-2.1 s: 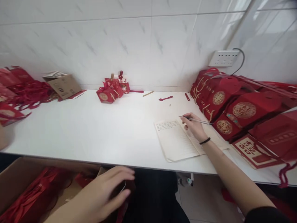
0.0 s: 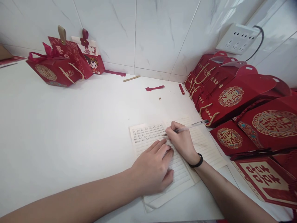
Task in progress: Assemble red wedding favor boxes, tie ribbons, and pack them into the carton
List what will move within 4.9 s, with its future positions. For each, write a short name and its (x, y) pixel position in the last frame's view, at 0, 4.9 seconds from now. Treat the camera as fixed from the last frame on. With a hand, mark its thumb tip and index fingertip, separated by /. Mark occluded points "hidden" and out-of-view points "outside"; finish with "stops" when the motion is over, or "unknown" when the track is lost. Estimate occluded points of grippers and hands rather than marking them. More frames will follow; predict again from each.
red favor box with round gold emblem and ribbon: (55, 71) outside
left hand: (171, 170)/(174, 152) outside

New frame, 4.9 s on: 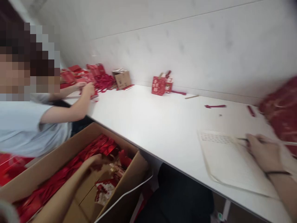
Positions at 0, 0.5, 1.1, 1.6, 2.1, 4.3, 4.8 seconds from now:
clear pen with black cap: hidden (265, 139) (256, 138) (255, 138) (255, 138) (265, 139) (248, 148)
shiny red favor box with gold lettering: hidden hidden hidden hidden hidden (151, 92) (96, 115)
left hand: (111, 160)/(105, 165) (232, 187)/(232, 177) (242, 172)/(240, 155) (245, 173)/(242, 156) (245, 174)/(243, 156) (150, 90)/(144, 88) (88, 107)/(102, 107)

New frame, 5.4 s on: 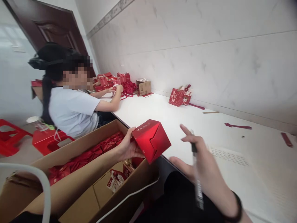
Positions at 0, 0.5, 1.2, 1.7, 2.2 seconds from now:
clear pen with black cap: (196, 170) (184, 166) (183, 165) (225, 181) (255, 195)
shiny red favor box with gold lettering: (151, 141) (160, 147) (161, 147) (164, 136) (163, 139)
left hand: (134, 126)/(149, 137) (146, 129)/(161, 145) (146, 130)/(160, 146) (149, 118)/(158, 123) (149, 118)/(155, 119)
right hand: (177, 155)/(187, 144) (169, 149)/(180, 145) (170, 149)/(180, 146) (211, 155)/(197, 149) (231, 153)/(221, 156)

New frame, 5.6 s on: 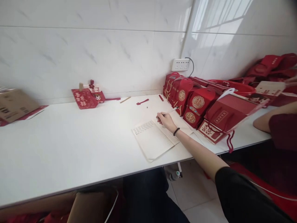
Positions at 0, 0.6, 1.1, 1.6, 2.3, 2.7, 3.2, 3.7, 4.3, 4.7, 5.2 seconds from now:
clear pen with black cap: (163, 115) (163, 116) (163, 117) (165, 118) (166, 117) (170, 115) (170, 114) (168, 119) (167, 116) (166, 121) (163, 118)
red floral favor box with gold strap: (84, 98) (84, 98) (84, 98) (84, 98) (84, 98) (84, 98) (84, 98) (84, 100) (86, 102) (123, 107) (148, 123)
right hand: (157, 114)/(157, 119) (155, 119)/(159, 122) (155, 121)/(159, 123) (156, 121)/(161, 123) (157, 120)/(162, 123) (159, 116)/(164, 119) (159, 115)/(164, 119) (158, 119)/(163, 125) (156, 116)/(162, 122) (159, 110)/(157, 113) (155, 107)/(158, 110)

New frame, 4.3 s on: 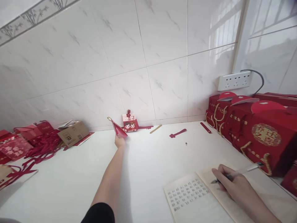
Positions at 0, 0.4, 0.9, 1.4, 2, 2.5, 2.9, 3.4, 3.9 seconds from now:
clear pen with black cap: (238, 173) (250, 204) (251, 209) outside (239, 222) (232, 215) (237, 222) (234, 218) (234, 218)
red floral favor box with gold strap: (119, 130) (155, 146) (209, 215) outside outside outside outside outside outside
left hand: (120, 131)/(119, 132) (146, 150)/(150, 151) (177, 178)/(182, 170) (195, 188)/(196, 183) (189, 185)/(197, 172) (190, 185)/(198, 173) (190, 185)/(197, 172) (187, 182)/(194, 168) (188, 182)/(194, 167)
right hand: (210, 167)/(223, 180) (225, 172)/(216, 168) (219, 172)/(227, 177) (208, 189)/(216, 191) (203, 186)/(215, 188) (203, 186)/(213, 187) (202, 186)/(214, 189) (201, 184)/(214, 190) (200, 183)/(214, 190)

